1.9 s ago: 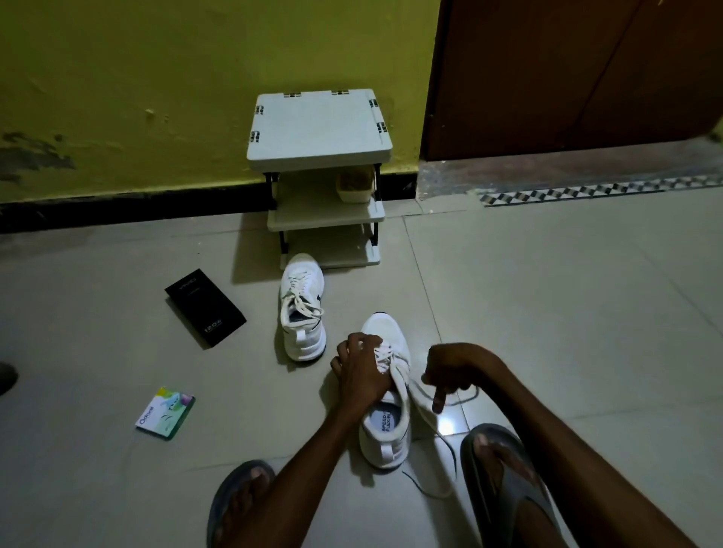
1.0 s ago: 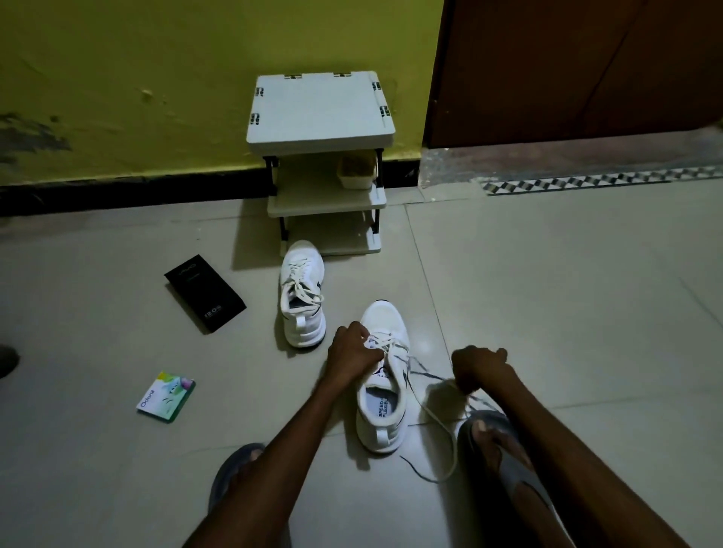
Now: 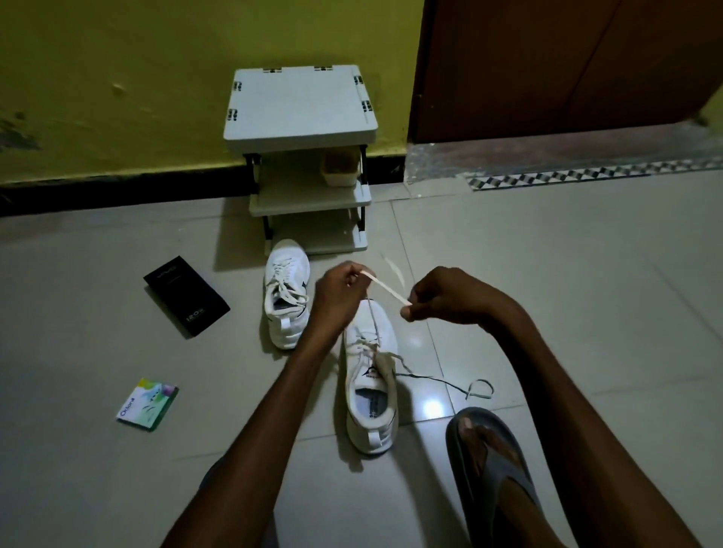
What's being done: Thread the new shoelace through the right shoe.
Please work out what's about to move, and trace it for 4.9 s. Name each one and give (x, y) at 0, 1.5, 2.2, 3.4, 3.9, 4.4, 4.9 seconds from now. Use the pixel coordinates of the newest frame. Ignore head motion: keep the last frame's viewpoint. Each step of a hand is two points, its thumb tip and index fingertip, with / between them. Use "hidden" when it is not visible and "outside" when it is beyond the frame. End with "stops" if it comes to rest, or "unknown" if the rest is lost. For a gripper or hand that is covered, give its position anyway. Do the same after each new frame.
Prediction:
white shoelace: (377, 303) (369, 334) (368, 334) (333, 301) (384, 238) (343, 311) (370, 352)
left hand: (367, 274)/(372, 278) (341, 362)/(350, 358) (343, 361)/(350, 356) (289, 201)/(281, 187) (385, 210)/(369, 195) (365, 218)/(365, 216) (360, 356)/(368, 359)
right hand: (401, 311)/(420, 320) (370, 349)/(373, 351) (361, 348)/(375, 354) (368, 365)/(365, 351) (364, 367)/(375, 349) (365, 367)/(373, 358) (388, 369)/(386, 367)

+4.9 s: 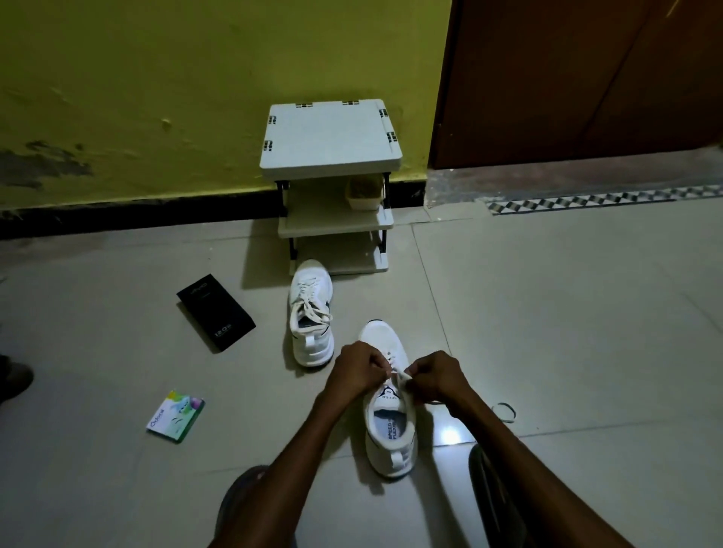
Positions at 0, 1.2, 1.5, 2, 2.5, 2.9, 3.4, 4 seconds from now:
white shoelace: (393, 372) (394, 367) (397, 365) (417, 376) (412, 347) (410, 363) (405, 380) (410, 350)
left hand: (383, 376)/(391, 379) (390, 370)/(382, 335) (394, 378)/(367, 329) (382, 374)/(381, 339) (382, 379)/(372, 355) (373, 380)/(371, 362) (378, 375)/(381, 365) (415, 355)/(418, 354)
right hand: (411, 390)/(408, 388) (409, 381)/(401, 378) (407, 365)/(406, 370) (418, 331)/(416, 334) (440, 288)/(433, 288) (431, 322)/(438, 336) (429, 374)/(424, 366) (415, 322)/(424, 339)

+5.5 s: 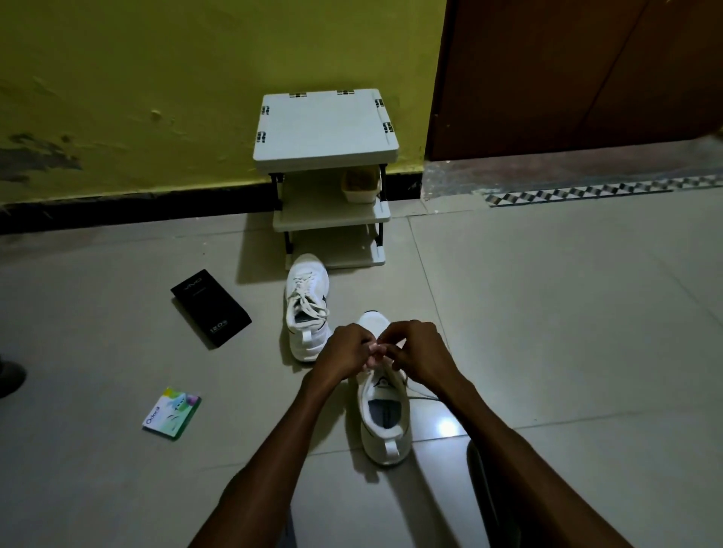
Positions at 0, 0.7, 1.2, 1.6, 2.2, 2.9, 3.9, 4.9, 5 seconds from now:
white shoelace: (382, 355) (373, 358) (371, 353) (366, 352) (370, 352) (367, 349) (363, 345) (393, 356) (393, 355)
left hand: (372, 345)/(378, 361) (353, 377)/(358, 380) (358, 370)/(362, 369) (359, 357)/(361, 365) (369, 365)/(369, 367) (348, 324)/(354, 327) (367, 319)/(368, 329) (391, 363)/(393, 346) (395, 365)/(391, 341)
right hand: (382, 349)/(381, 345) (375, 376)/(381, 368) (382, 365)/(381, 360) (376, 364)/(380, 361) (389, 354)/(387, 354) (369, 368)/(392, 363) (378, 367)/(392, 367) (417, 374)/(411, 372) (416, 373)/(410, 372)

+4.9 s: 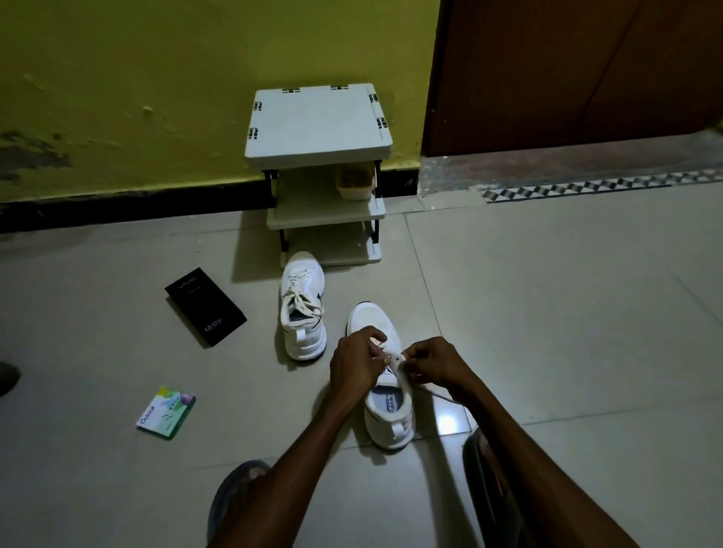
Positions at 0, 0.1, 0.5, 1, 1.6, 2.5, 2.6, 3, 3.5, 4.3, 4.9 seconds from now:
white shoelace: (387, 355) (388, 354) (386, 352) (388, 357) (392, 361) (399, 347) (398, 359) (397, 367) (401, 332) (414, 385) (387, 353)
left hand: (386, 362)/(387, 344) (389, 364)/(385, 340) (391, 359)/(374, 330) (382, 360)/(378, 334) (386, 361)/(387, 353) (397, 383)/(390, 357) (395, 382)/(389, 357) (390, 368)/(392, 362) (393, 374)/(400, 361) (375, 359)/(371, 340) (374, 357)/(372, 345)
right hand: (412, 373)/(405, 370) (410, 372)/(404, 370) (399, 372)/(402, 368) (396, 377)/(398, 368) (395, 371)/(395, 365) (426, 307)/(420, 311) (414, 331)/(409, 331) (412, 371)/(413, 368) (426, 299)/(422, 303) (443, 379)/(444, 389) (392, 353)/(399, 357)

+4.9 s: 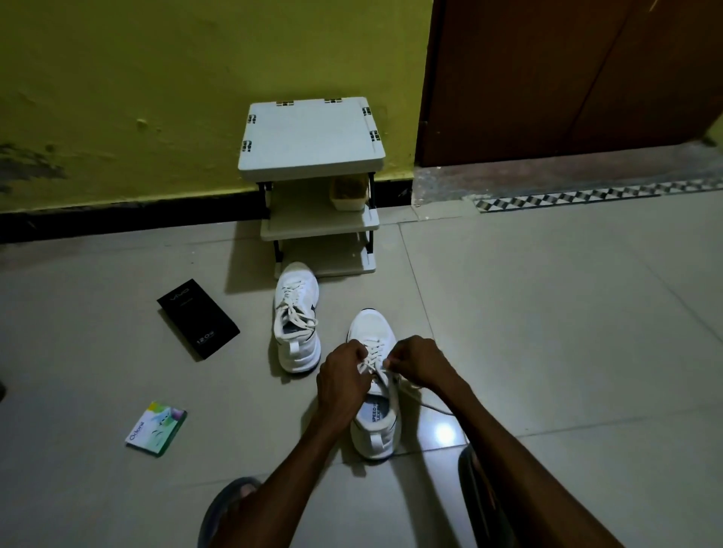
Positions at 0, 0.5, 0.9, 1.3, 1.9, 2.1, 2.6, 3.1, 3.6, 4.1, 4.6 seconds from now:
white shoelace: (382, 365) (390, 369) (398, 349) (385, 324) (382, 353) (379, 354) (372, 357) (368, 357) (366, 364) (363, 362) (357, 365)
left hand: (368, 369)/(366, 357) (360, 369)/(364, 359) (396, 370)/(403, 358) (367, 311)/(371, 315) (369, 357)/(373, 358) (364, 365)/(369, 362) (363, 379)/(356, 377) (358, 380)/(355, 377) (352, 365)/(352, 377) (344, 353)/(348, 362) (344, 328)/(349, 325)
right hand: (386, 365)/(394, 369) (398, 361)/(407, 365) (411, 331)/(413, 346) (430, 368)/(429, 374) (387, 355)/(389, 351) (378, 371)/(381, 361) (368, 369)/(377, 363) (365, 376)/(378, 373) (370, 379)/(369, 375) (382, 381)/(385, 375) (378, 382)/(382, 370)

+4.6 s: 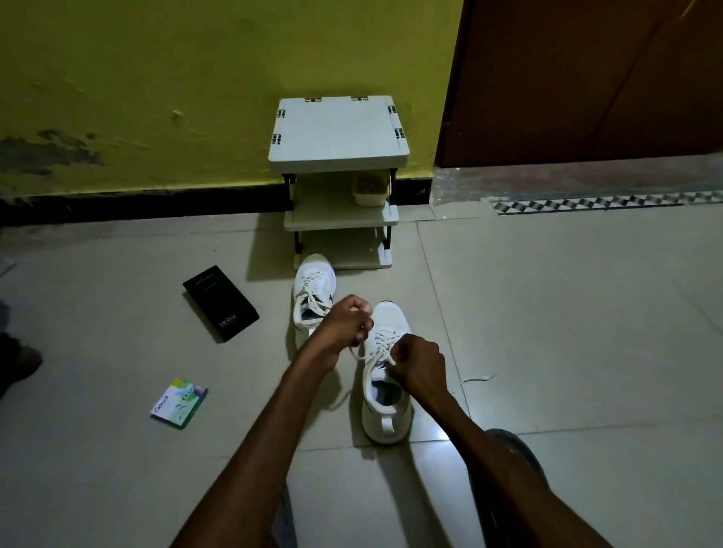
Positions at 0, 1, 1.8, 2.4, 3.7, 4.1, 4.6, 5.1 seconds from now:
white sneaker: (384, 373) (385, 371) (391, 374) (393, 374) (397, 366) stops
white shoelace: (374, 351) (376, 343) (398, 359) (400, 365) (416, 335) (408, 359) (420, 349) (411, 358)
left hand: (362, 316)/(368, 313) (355, 309)/(364, 311) (387, 367)/(386, 351) (390, 364)/(390, 353) (395, 356)/(398, 344) (398, 370)/(390, 342) (395, 370)/(392, 346) (388, 369)/(392, 350)
right hand: (393, 370)/(397, 359) (388, 370)/(399, 365) (407, 376)/(405, 367) (403, 379)/(402, 367) (423, 294)/(419, 280) (426, 370)/(431, 372) (446, 349)/(438, 358) (417, 354)/(418, 350)

